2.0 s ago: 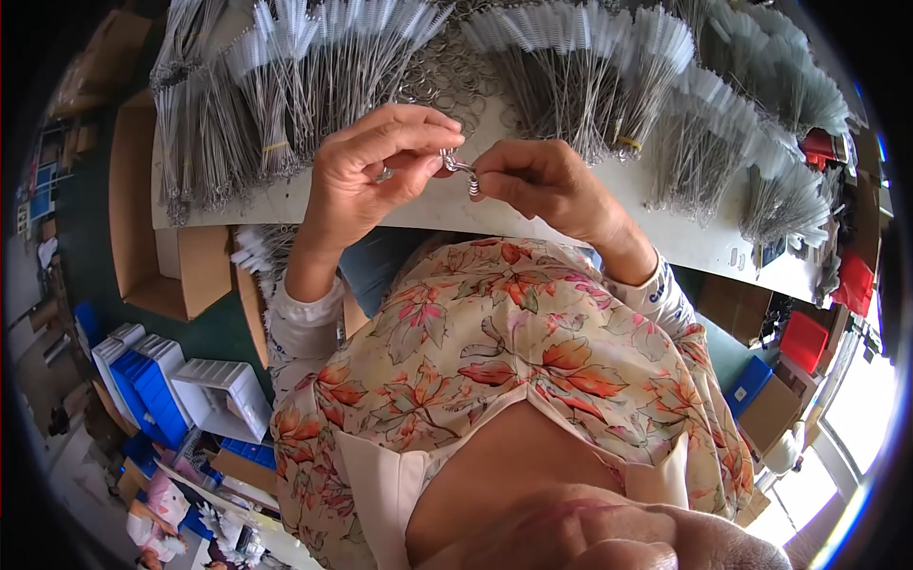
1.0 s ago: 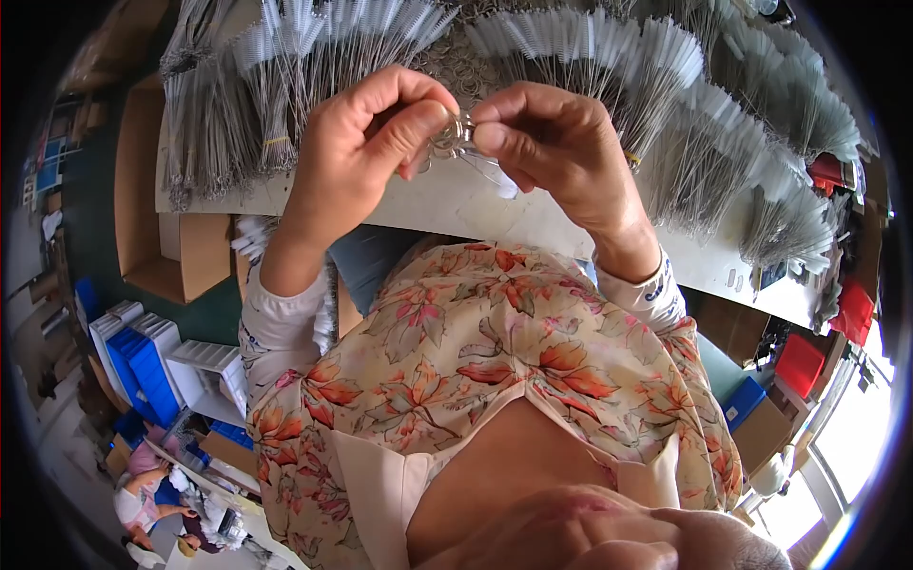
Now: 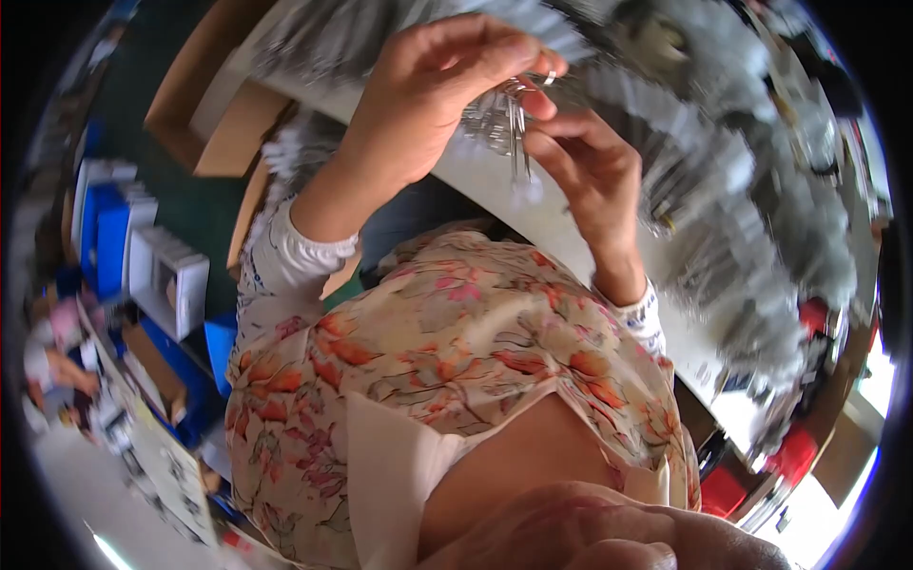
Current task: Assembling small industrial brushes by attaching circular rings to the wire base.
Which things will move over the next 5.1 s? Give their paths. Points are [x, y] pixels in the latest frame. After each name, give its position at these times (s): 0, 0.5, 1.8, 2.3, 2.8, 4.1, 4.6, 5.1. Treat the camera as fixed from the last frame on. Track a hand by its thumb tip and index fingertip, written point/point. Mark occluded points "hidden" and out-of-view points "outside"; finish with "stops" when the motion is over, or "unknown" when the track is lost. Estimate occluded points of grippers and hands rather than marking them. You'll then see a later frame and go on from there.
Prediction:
bunch of white-bristled wire brushes: hidden hidden hidden hidden hidden outside [574, 31] [623, 81]
left hand: [520, 47]/[542, 67] [398, 175]/[392, 172] outside outside outside outside/[617, 2] [565, 44]/[587, 66] [612, 93]/[629, 120]
right hand: [537, 146]/[538, 128] [522, 185]/[518, 182] [757, 98]/[755, 97] [734, 66]/[733, 70] [795, 82]/[791, 77] [787, 152]/[787, 150] [774, 143]/[775, 152] [832, 174]/[822, 160]

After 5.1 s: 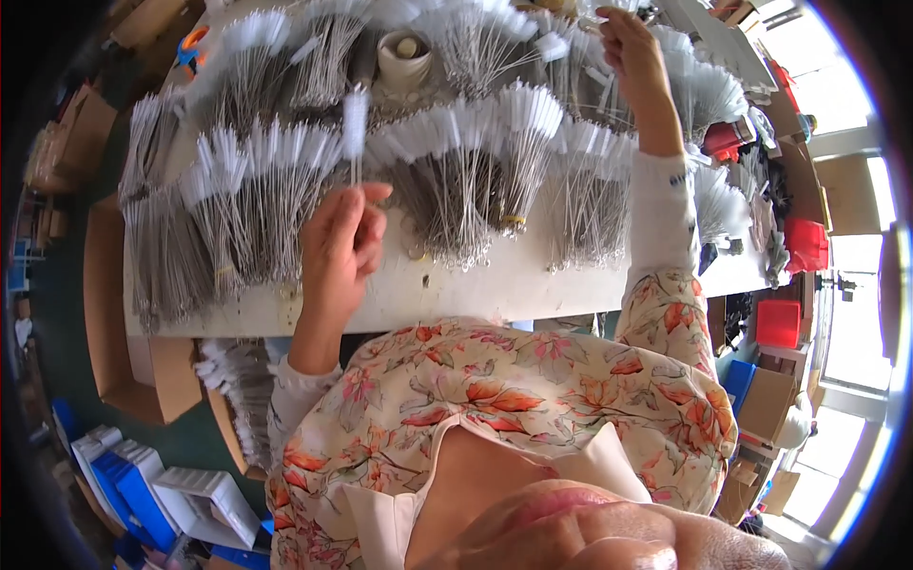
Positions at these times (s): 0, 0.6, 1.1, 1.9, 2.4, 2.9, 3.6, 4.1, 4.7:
bunch of white-bristled wire brushes: [354, 171] [508, 224] [546, 235] [533, 224] [508, 228] [534, 271] [493, 305] [462, 266] [495, 272]
metal split ring: hidden hidden hidden hidden hidden hidden hidden [350, 209] [390, 284]
left hand: [352, 192]/[385, 192] [475, 257]/[500, 258] [488, 299]/[498, 286] [469, 286]/[485, 285] [485, 264]/[491, 251] [485, 298]/[495, 282] [417, 302]/[424, 291] [358, 222]/[346, 224] [381, 280]/[387, 263]
right hand: [608, 22]/[591, 20] [494, 233]/[481, 245] [525, 256]/[503, 245] [519, 223]/[501, 230] [507, 244]/[477, 218] [548, 234]/[532, 233] [470, 309]/[471, 319] [446, 266]/[439, 264] [413, 311]/[401, 302]

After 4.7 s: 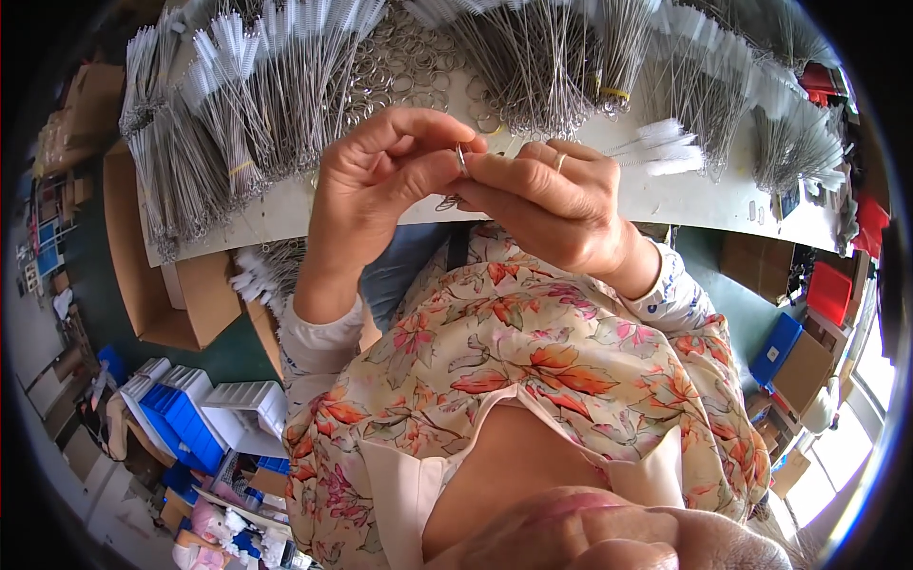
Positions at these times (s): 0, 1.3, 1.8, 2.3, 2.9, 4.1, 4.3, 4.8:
bunch of white-bristled wire brushes: [599, 160] [512, 164] stops
metal split ring: [461, 160] [407, 173] [405, 170] [405, 170] [405, 170] [405, 170] [405, 170] hidden
bunch of thin wire brushes: hidden hidden hidden [730, 45] [706, 59] [779, 127] [816, 131] [578, 65]
left hand: [447, 152]/[456, 128] [315, 55]/[295, 60] [297, 54]/[285, 59] [165, 172]/[162, 175] [161, 181]/[161, 186] [140, 187]/[143, 177] [141, 170]/[155, 154] [539, 77]/[555, 48]
right hand: [491, 199]/[476, 185] [446, 176]/[435, 167] [545, 15]/[556, 6] [742, 16]/[741, 11] [705, 61]/[707, 61] [774, 119]/[781, 125] [807, 123]/[808, 128] [579, 85]/[560, 29]

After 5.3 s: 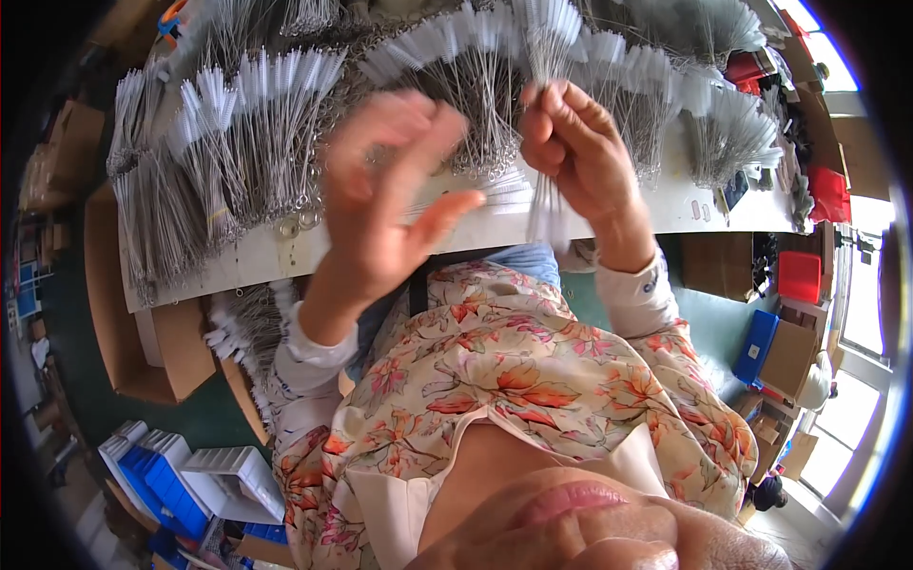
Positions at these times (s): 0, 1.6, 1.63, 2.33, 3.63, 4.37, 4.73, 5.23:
bunch of white-bristled wire brushes: [478, 197] [386, 223] [386, 223] [408, 221] [343, 249] [284, 263] hidden hidden
metal split ring: hidden [395, 224] [395, 224] [383, 186] [319, 219] hidden hidden hidden
bunch of thin wire brushes: [546, 121] [411, 244] [411, 244] [401, 231] [328, 271] [276, 271] hidden hidden
left hand: [473, 194]/[430, 101] [366, 221]/[379, 203] [368, 221]/[382, 201] [363, 196]/[360, 162] [289, 234]/[307, 226] [298, 297]/[298, 295] [269, 318]/[272, 323] [281, 309]/[287, 315]
right hand: [546, 105]/[520, 111] [418, 241]/[416, 243] [418, 242]/[415, 246] [390, 178]/[389, 183] [341, 254]/[338, 248] [386, 253]/[385, 252] stops

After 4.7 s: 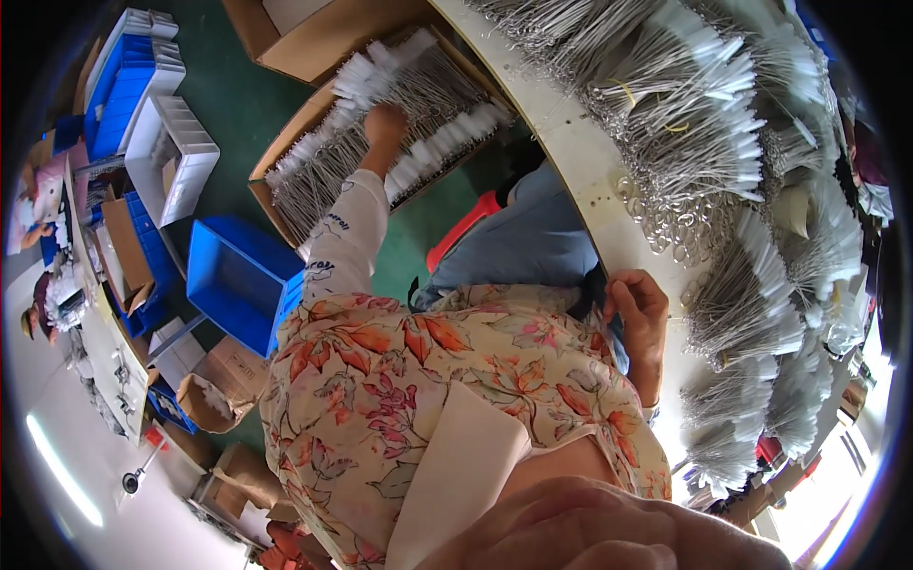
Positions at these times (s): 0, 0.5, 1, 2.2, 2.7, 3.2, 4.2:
bunch of white-bristled wire brushes: hidden hidden hidden [801, 88] [796, 100] [800, 97] [785, 48]
left hand: [403, 114]/[397, 119] [411, 118]/[406, 127] [387, 131]/[370, 144] [796, 100]/[778, 87] [789, 109]/[780, 93] [798, 104]/[787, 87] [774, 53]/[760, 67]
right hand: [617, 283]/[612, 279] [613, 284]/[609, 280] [607, 282]/[600, 277] [798, 294]/[787, 304] [813, 286]/[804, 287] [807, 299]/[804, 301] [807, 367]/[805, 368]

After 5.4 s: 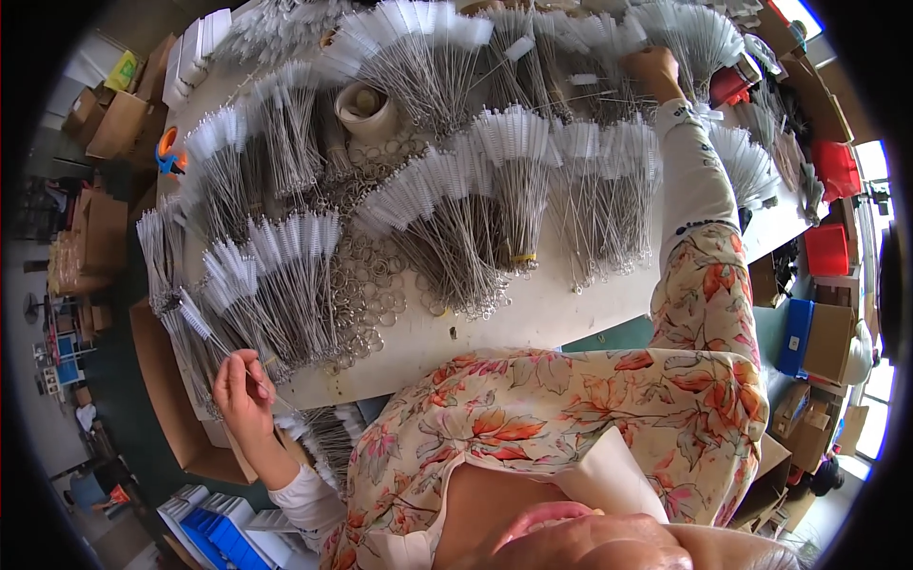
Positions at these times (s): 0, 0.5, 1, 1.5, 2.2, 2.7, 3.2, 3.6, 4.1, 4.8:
bunch of white-bristled wire brushes: [218, 343] [350, 191] [410, 302] [417, 349] [572, 320] [417, 301] [428, 354] [421, 371] [445, 352] [381, 382]
metal split ring: hidden hidden hidden hidden hidden [373, 285] [367, 335] [373, 356] [369, 354] [374, 375]
left hand: [232, 355]/[251, 354] [386, 227]/[389, 194] [418, 279]/[405, 263] [420, 403]/[392, 301] [401, 287]/[395, 280] [358, 289]/[372, 286] [360, 327]/[358, 314] [368, 345]/[367, 333] [367, 363]/[358, 336] [362, 373]/[357, 356]
right hand: [630, 48]/[641, 50] [478, 104]/[452, 103] [418, 227]/[395, 234] [413, 351]/[417, 348] [518, 331]/[520, 326] [414, 306]/[411, 302] [386, 363]/[375, 355] [392, 380]/[385, 375] [403, 371]/[387, 370] [382, 379]/[381, 373]

